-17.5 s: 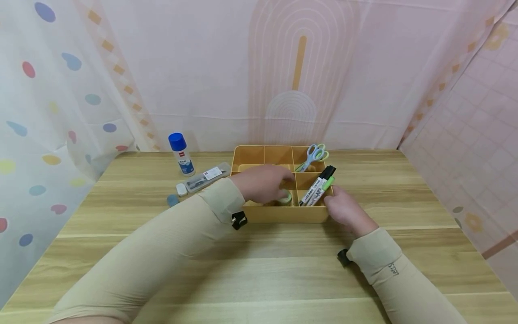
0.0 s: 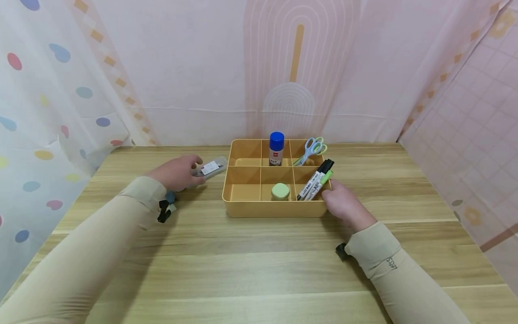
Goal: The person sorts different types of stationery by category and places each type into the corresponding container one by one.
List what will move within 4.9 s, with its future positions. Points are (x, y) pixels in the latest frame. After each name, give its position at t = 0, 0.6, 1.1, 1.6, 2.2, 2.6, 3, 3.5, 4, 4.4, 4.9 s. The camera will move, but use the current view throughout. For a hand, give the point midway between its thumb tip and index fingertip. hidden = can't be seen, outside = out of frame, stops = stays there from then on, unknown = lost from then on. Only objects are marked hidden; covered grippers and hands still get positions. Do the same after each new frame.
clear plastic compass case: (205, 171) (205, 171) (204, 171) (204, 171) (203, 165) (202, 158) (201, 153) (202, 144) (207, 142) (213, 143) (220, 144)
left hand: (193, 172) (194, 174) (194, 174) (194, 173) (190, 169) (189, 162) (187, 157) (188, 150) (193, 147) (198, 148) (205, 149)

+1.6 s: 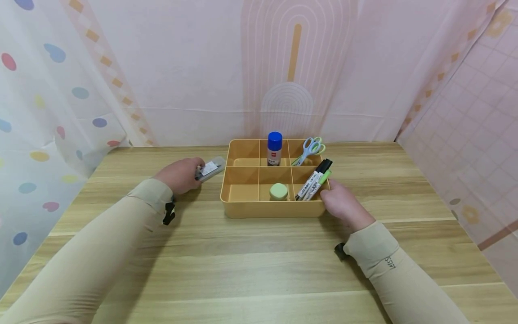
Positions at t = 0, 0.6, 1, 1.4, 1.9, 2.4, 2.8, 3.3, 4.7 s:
clear plastic compass case: (202, 171) (201, 166) (199, 158) (198, 153) (200, 145) (205, 142) (210, 143) (218, 144) (234, 153)
left hand: (192, 174) (188, 170) (187, 163) (185, 157) (186, 150) (191, 147) (196, 148) (203, 150) (219, 157)

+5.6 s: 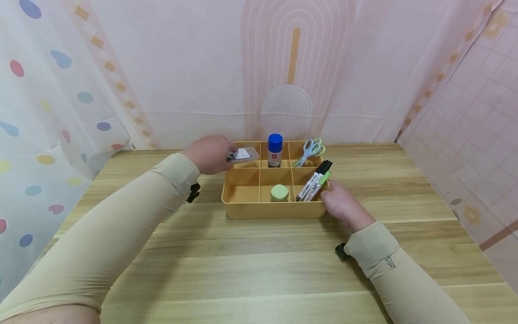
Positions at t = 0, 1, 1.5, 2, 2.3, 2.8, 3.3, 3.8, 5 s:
left hand: (221, 161) (225, 162) (225, 162) (228, 163) (229, 162) (229, 163) (230, 162) (231, 160) (232, 150)

